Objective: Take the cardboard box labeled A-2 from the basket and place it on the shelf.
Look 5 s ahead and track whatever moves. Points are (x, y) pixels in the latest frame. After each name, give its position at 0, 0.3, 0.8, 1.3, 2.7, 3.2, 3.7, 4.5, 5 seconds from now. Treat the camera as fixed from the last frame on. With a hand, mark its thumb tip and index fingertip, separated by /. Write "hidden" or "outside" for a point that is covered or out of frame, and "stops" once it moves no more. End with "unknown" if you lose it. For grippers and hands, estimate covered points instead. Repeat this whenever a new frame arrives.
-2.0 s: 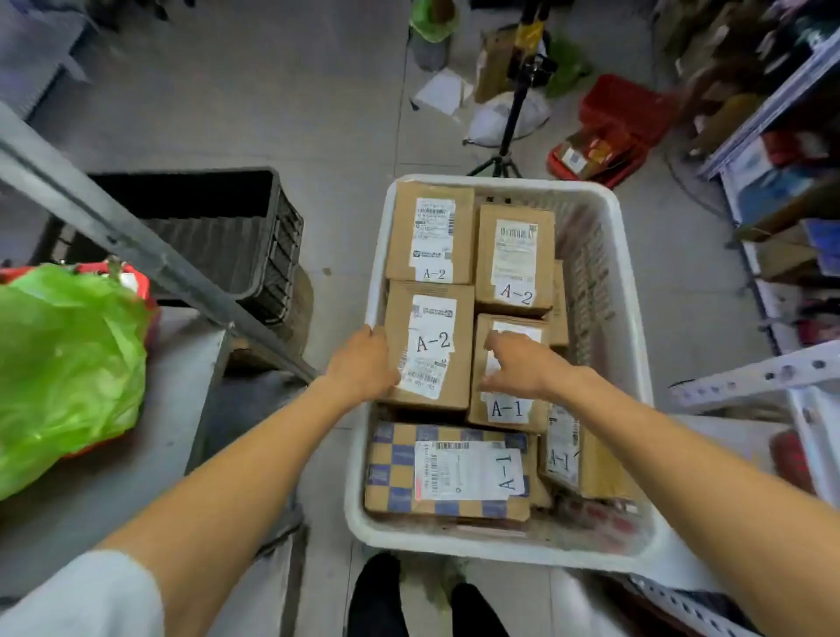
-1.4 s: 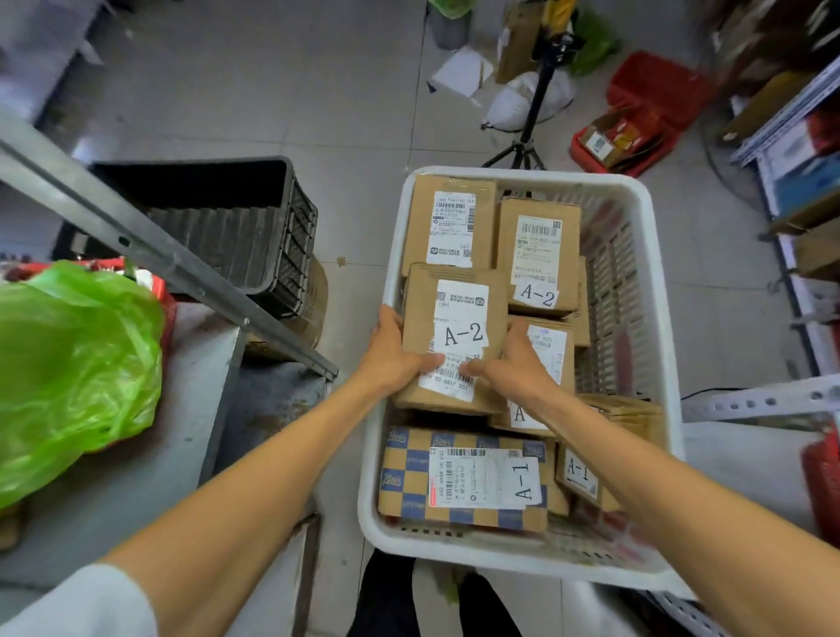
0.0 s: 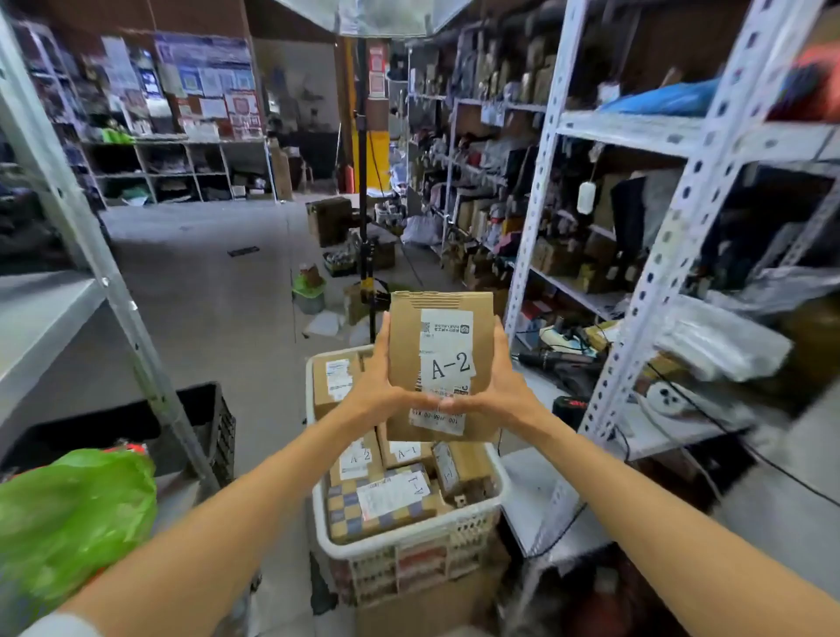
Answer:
brown cardboard box labeled A-2: (442, 365) (530, 412) outside outside hidden hidden hidden hidden hidden
left hand: (448, 404)/(387, 312) (533, 462)/(462, 341) outside/(759, 451) outside unknown
right hand: (433, 407)/(492, 317) (525, 459)/(593, 352) outside unknown

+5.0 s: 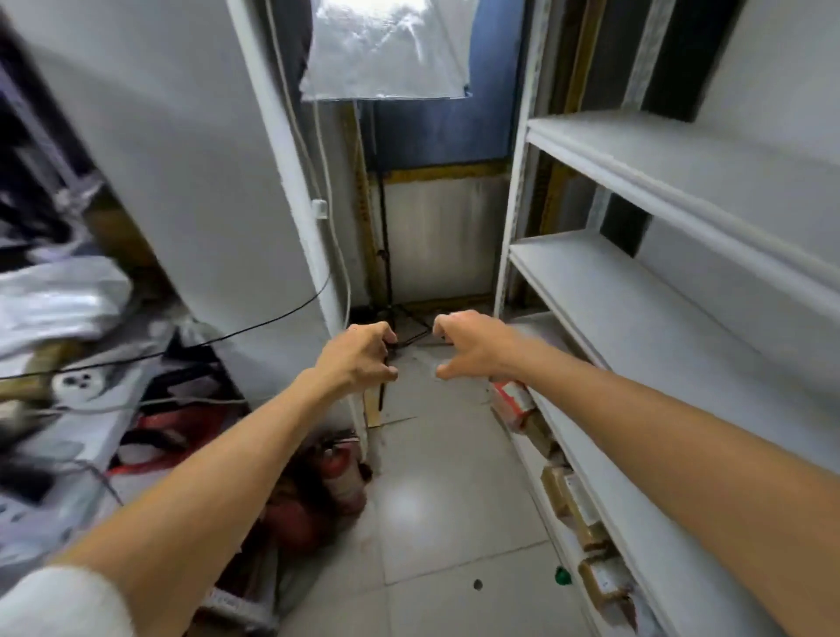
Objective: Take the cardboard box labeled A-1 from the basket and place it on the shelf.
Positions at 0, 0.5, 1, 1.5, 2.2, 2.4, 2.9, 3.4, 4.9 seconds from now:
left hand: (398, 372)/(394, 340) (121, 540)/(87, 514) outside outside outside outside outside outside outside
right hand: (431, 370)/(434, 333) (166, 490)/(156, 454) outside outside outside outside outside outside outside

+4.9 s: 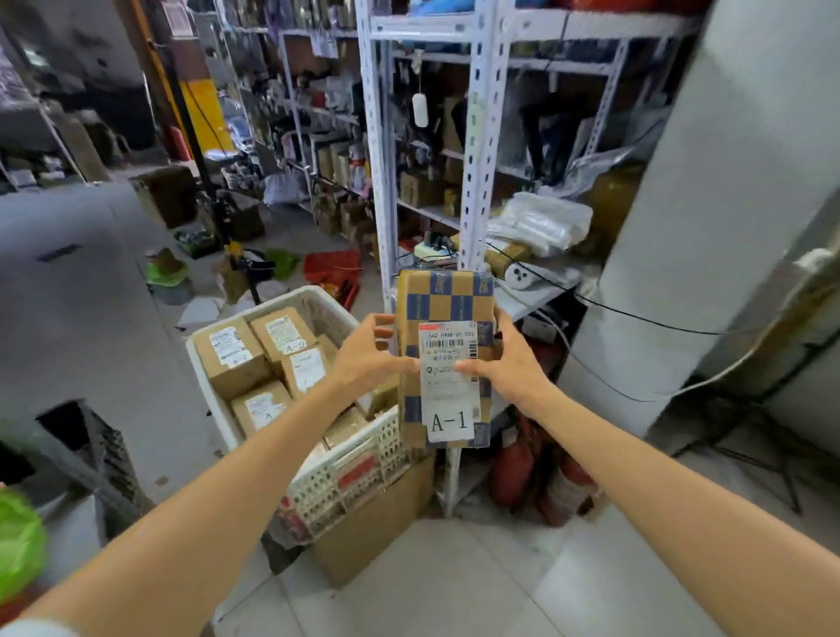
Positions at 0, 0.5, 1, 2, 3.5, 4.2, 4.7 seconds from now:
blue checkered cardboard box labeled A-1: (446, 357) (834, 443) outside hidden hidden hidden hidden
left hand: (426, 359)/(397, 319) (782, 438)/(745, 383) outside unknown
right hand: (452, 363)/(481, 302) outside unknown

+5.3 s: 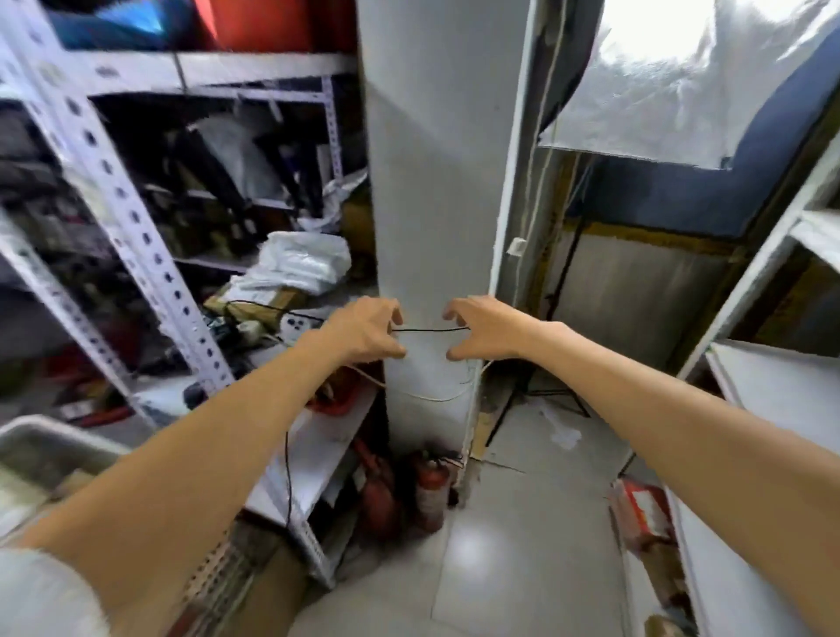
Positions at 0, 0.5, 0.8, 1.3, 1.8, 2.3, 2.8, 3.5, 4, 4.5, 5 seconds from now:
plain cardboard box labeled A-1: hidden (59, 566) (59, 566) (59, 566) (59, 566) (57, 572) (28, 609) outside outside outside (146, 418)
left hand: (406, 351)/(399, 325) (56, 560)/(31, 523) outside outside outside outside outside outside outside outside (43, 509)/(59, 482)
right hand: (446, 352)/(447, 315) (138, 500)/(123, 454) (6, 549)/outside outside (32, 533)/(15, 524) (27, 575)/(55, 519) (1, 605)/(21, 558) outside outside outside (134, 427)/(164, 338)

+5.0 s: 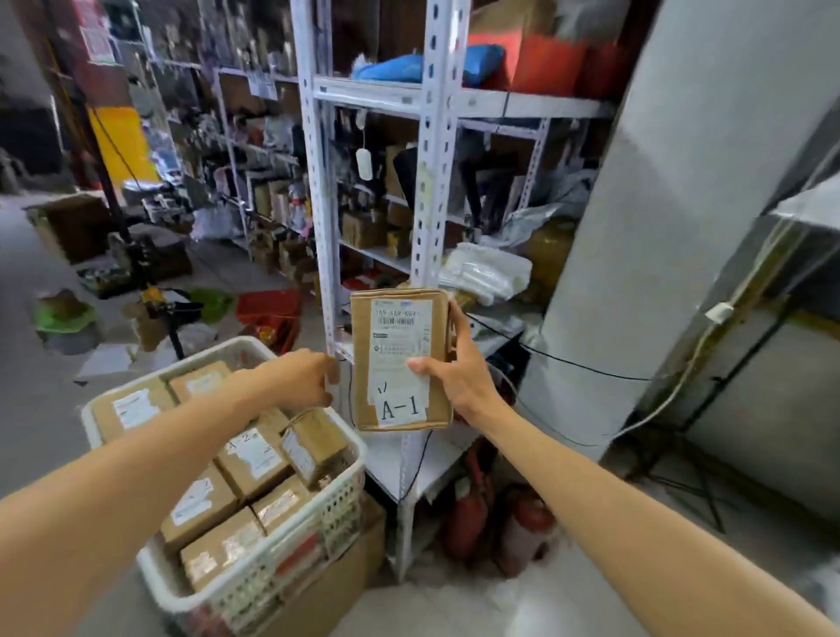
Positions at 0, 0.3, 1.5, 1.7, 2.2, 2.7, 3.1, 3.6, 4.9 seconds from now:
plain cardboard box labeled A-1: (402, 359) (585, 386) hidden hidden hidden hidden hidden hidden hidden
left hand: (329, 398)/(336, 383) (501, 407)/(497, 392) outside unknown
right hand: (410, 361)/(440, 302) (596, 399)/(645, 337) unknown

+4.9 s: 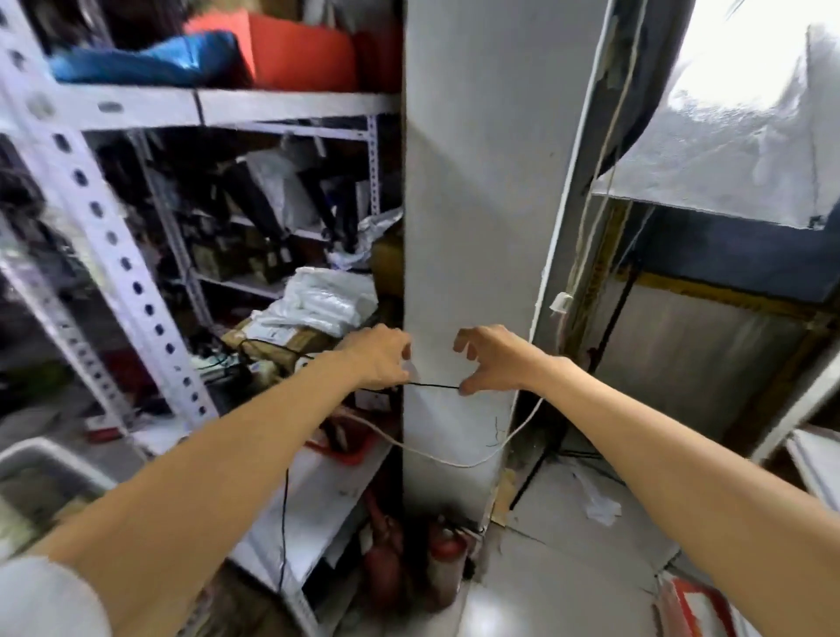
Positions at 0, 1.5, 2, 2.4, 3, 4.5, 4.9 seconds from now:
small taped cardboard box labeled A-1: hidden (50, 571) (104, 580) (87, 594) outside outside (102, 629)
left hand: (408, 374)/(407, 359) outside outside outside outside outside outside
right hand: (456, 391)/(455, 348) outside (88, 592)/(98, 532) outside/(93, 541) outside outside (161, 547)/(193, 443)

